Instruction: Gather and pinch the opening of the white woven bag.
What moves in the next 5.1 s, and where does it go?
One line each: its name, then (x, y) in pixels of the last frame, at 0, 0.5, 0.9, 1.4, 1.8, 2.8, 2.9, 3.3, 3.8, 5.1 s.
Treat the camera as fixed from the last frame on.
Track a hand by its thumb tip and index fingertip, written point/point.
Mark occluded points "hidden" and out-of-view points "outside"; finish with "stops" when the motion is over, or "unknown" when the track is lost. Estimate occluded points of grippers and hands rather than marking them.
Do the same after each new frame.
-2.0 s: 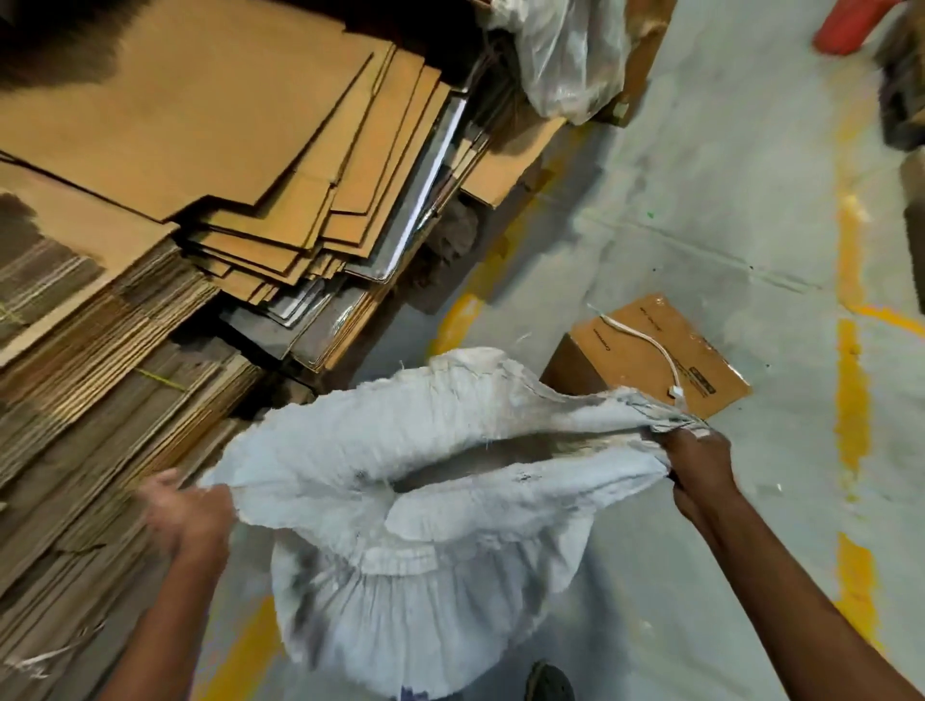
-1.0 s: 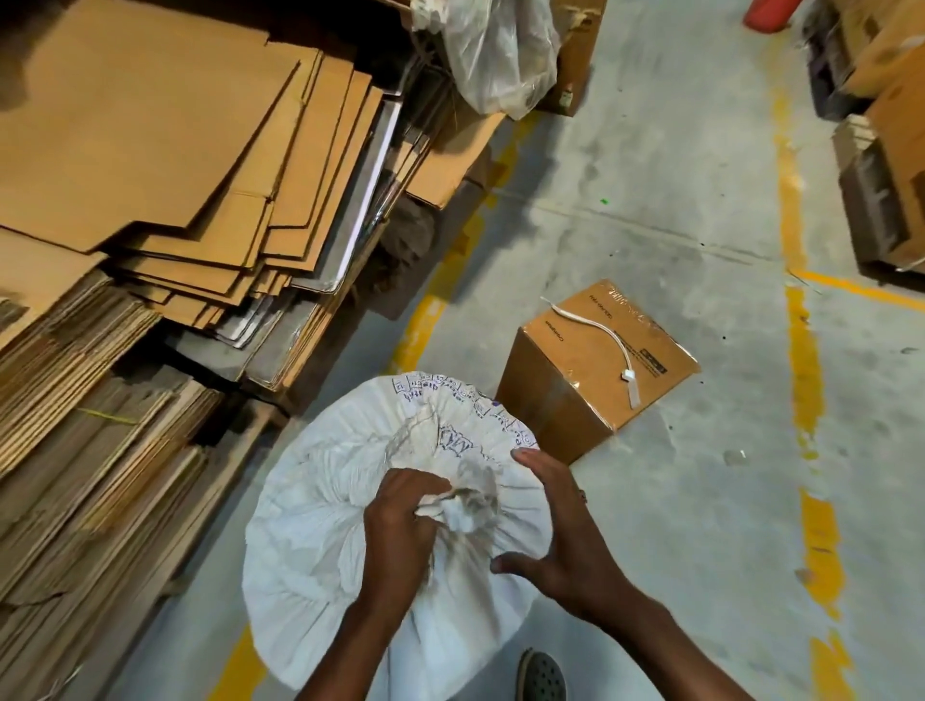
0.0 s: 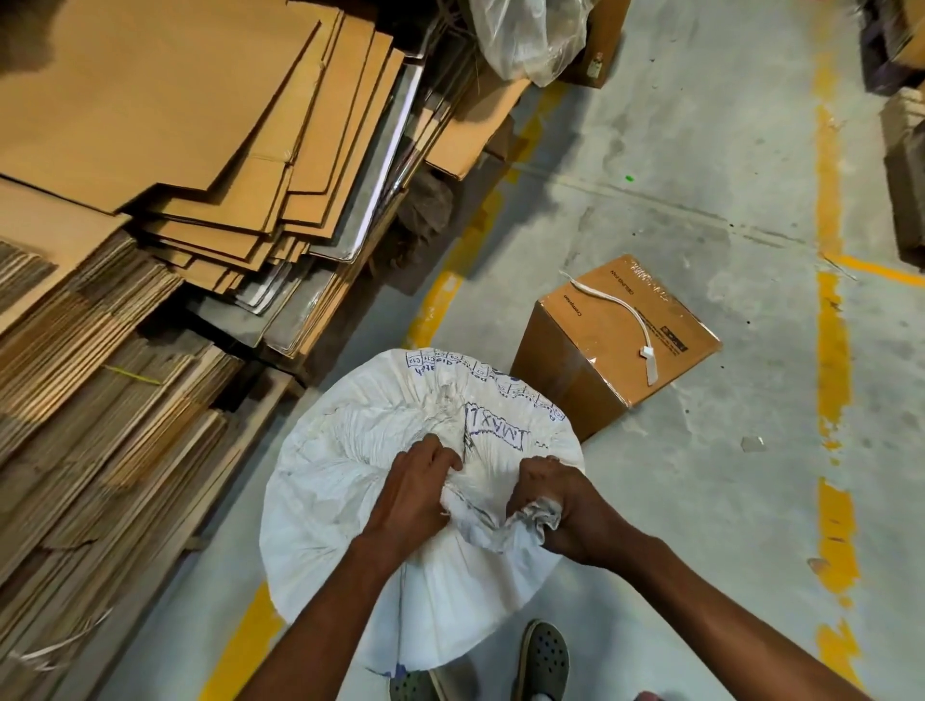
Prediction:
left hand: (443, 513)/(456, 477) (447, 518)/(448, 454) (430, 481)/(439, 451) (455, 462)/(470, 454) (475, 475)/(467, 456) (464, 460)/(464, 450) (466, 460)/(464, 457) (456, 502)/(451, 441) (393, 471)/(397, 452) (361, 477)/(365, 481)
right hand: (503, 510)/(510, 509) (523, 497)/(529, 504) (530, 502)/(522, 492) (494, 500)/(497, 476) (478, 456)/(481, 459) (470, 478)/(472, 451) (479, 467)/(488, 441) (473, 461)/(480, 465) (476, 459)/(476, 461) (450, 488)/(447, 460)

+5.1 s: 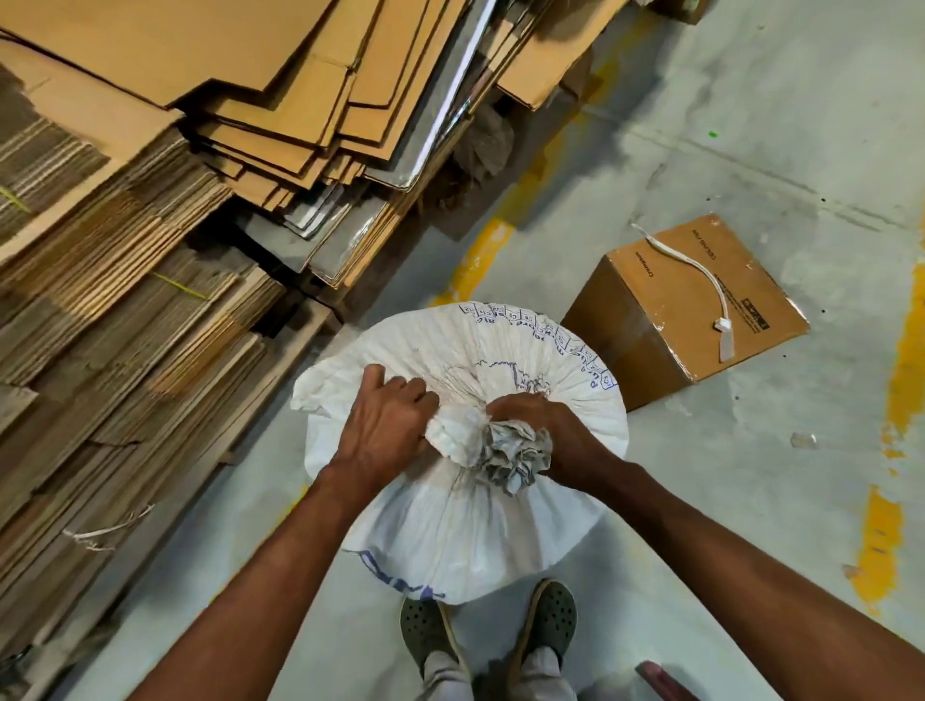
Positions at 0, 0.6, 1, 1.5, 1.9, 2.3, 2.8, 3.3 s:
left hand: (410, 414)/(412, 419) (467, 462)/(486, 433) (400, 452)/(399, 413) (404, 403)/(417, 408) (405, 406)/(404, 418) (420, 461)/(397, 446) (445, 418)/(449, 423) (456, 472)/(428, 417)
right hand: (501, 438)/(499, 409) (491, 453)/(469, 422) (471, 447)/(463, 422) (462, 440)/(460, 428) (480, 441)/(477, 423) (485, 443)/(483, 423) (459, 427)/(451, 375) (469, 428)/(463, 410)

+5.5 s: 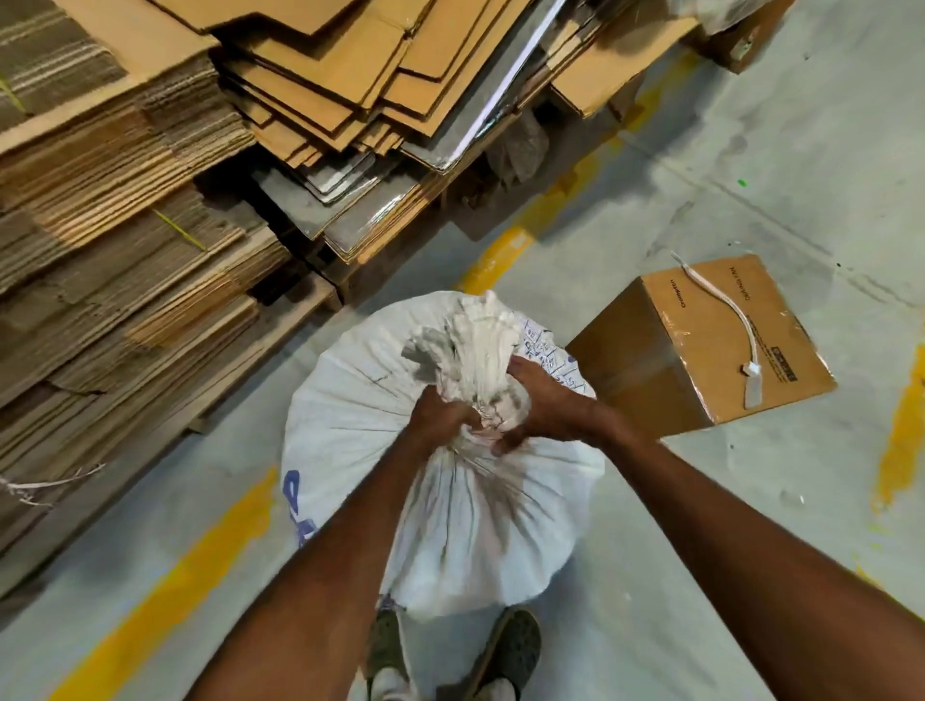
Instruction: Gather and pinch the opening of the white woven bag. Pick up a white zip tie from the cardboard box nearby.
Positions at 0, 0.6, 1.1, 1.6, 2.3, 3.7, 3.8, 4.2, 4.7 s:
white woven bag: (448, 445) (447, 444) (447, 444) (454, 449) (448, 442) (429, 437) stops
white zip tie: (739, 314) (739, 314) (739, 314) (739, 314) (739, 314) (739, 314) (739, 314) (752, 326) (716, 339)
left hand: (481, 426)/(469, 411) (462, 373)/(414, 373) (461, 386)/(459, 393) (463, 418)/(453, 397) (468, 316)/(464, 355) (616, 325)/(597, 296) (670, 314)/(660, 287) (747, 315)/(776, 292) (718, 326)/(724, 324)
right hand: (484, 458)/(492, 374) (441, 403)/(471, 396) (463, 425)/(496, 383) (433, 388)/(442, 327) (469, 412)/(478, 374) (693, 358)/(699, 331) (742, 348)/(750, 321) (762, 355)/(780, 355) (740, 375)/(728, 361)

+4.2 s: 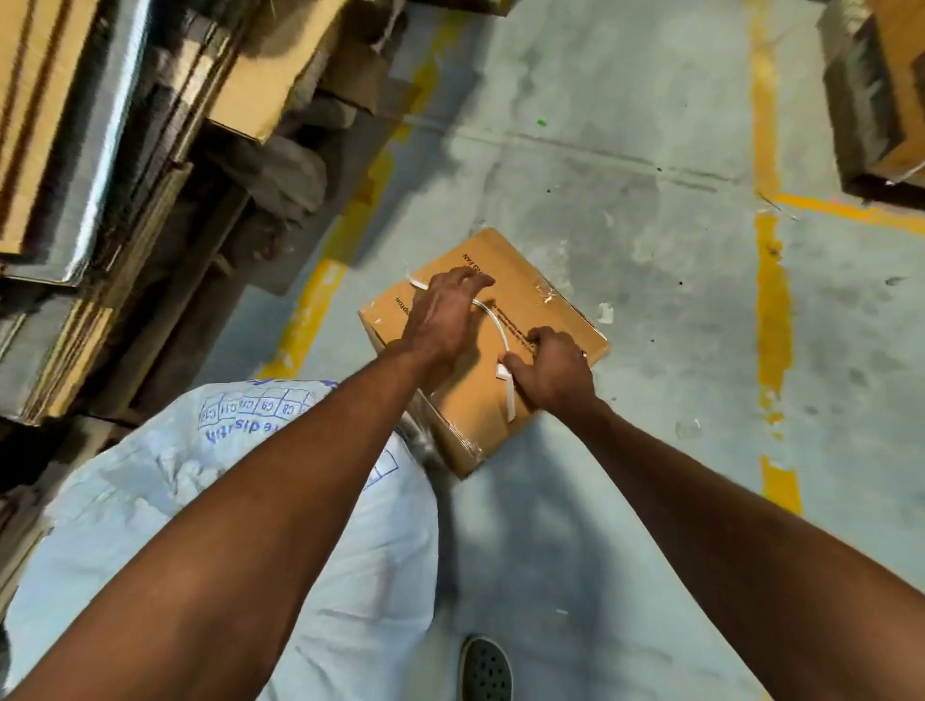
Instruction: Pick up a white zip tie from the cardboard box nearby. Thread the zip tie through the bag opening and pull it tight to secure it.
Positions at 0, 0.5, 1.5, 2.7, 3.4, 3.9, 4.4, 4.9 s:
white woven bag: (260, 549) (260, 549) (265, 576) (273, 571) (273, 569) (282, 566) (275, 559) (280, 554)
white zip tie: (494, 318) (455, 353) (276, 433) (129, 590) (157, 608) (193, 582) (227, 557) (262, 556)
left hand: (468, 316)/(488, 277) (438, 344)/(445, 338) (147, 545)/(167, 536) (55, 630)/(75, 612) (120, 635)/(150, 628) (192, 644)/(188, 648) (187, 628)/(194, 607) (222, 598)/(230, 590)
right hand: (502, 355)/(534, 339) (478, 394)/(465, 380) (281, 460)/(260, 455) (123, 619)/(189, 560) (121, 619)/(179, 572) (207, 601)/(212, 597) (229, 573)/(220, 559) (246, 570)/(240, 552)

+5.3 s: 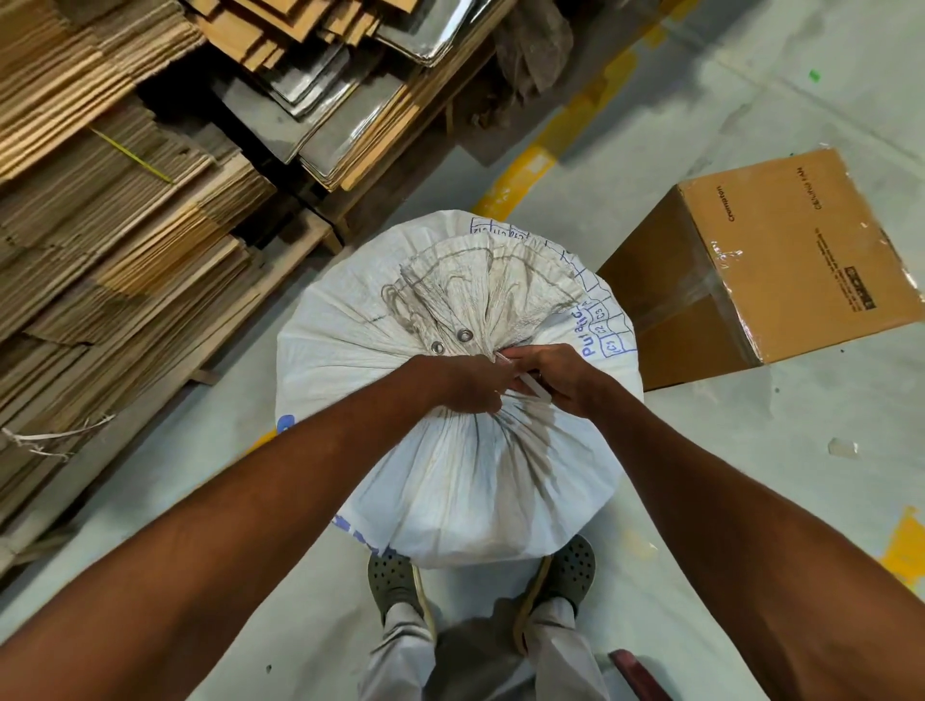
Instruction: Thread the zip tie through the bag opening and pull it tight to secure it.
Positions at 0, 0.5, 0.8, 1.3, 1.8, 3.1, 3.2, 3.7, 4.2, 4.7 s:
white zip tie: (517, 374) (503, 372) (503, 371) (503, 369) (501, 364) (500, 375) (497, 378) (487, 380) (491, 376) (491, 373)
left hand: (493, 398)/(500, 392) (471, 373)/(478, 377) (476, 372)/(478, 378) (487, 375)/(484, 386) (496, 370)/(483, 349) (488, 373)/(492, 371) (485, 381)/(490, 374) (467, 376)/(478, 367) stops
right hand: (513, 376)/(499, 363) (515, 374)/(500, 362) (514, 368)/(501, 358) (510, 366)/(496, 360) (513, 379)/(505, 360) (534, 366)/(523, 358) (528, 364)/(519, 362) (509, 387)/(514, 387) stops

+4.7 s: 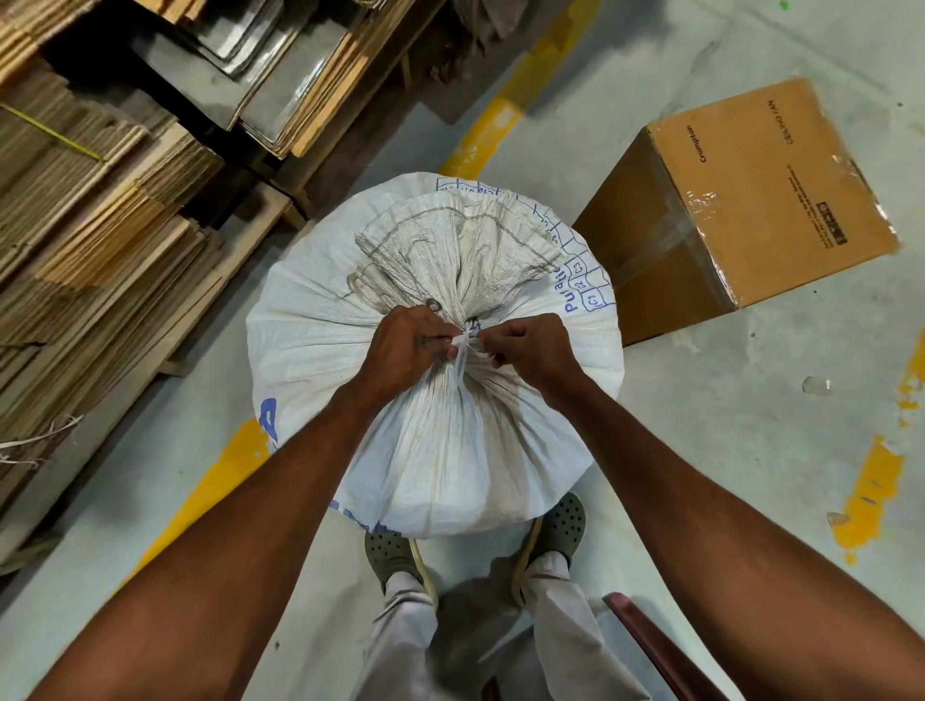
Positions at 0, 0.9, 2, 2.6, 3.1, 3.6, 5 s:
white zip tie: (465, 340) (455, 346) (462, 351) (450, 356) (413, 357) (412, 352) (433, 356)
left hand: (446, 347)/(457, 333) (446, 348)/(458, 340) (426, 339)/(445, 331) (431, 357)/(433, 359) (397, 355)/(402, 354) (413, 340)/(415, 345) (408, 353)/(419, 343)
right hand: (484, 345)/(485, 348) (463, 337)/(468, 333) (469, 346)/(469, 351) (453, 356)/(465, 363) (393, 361)/(415, 364) (410, 357)/(420, 360) (430, 350)/(430, 350)

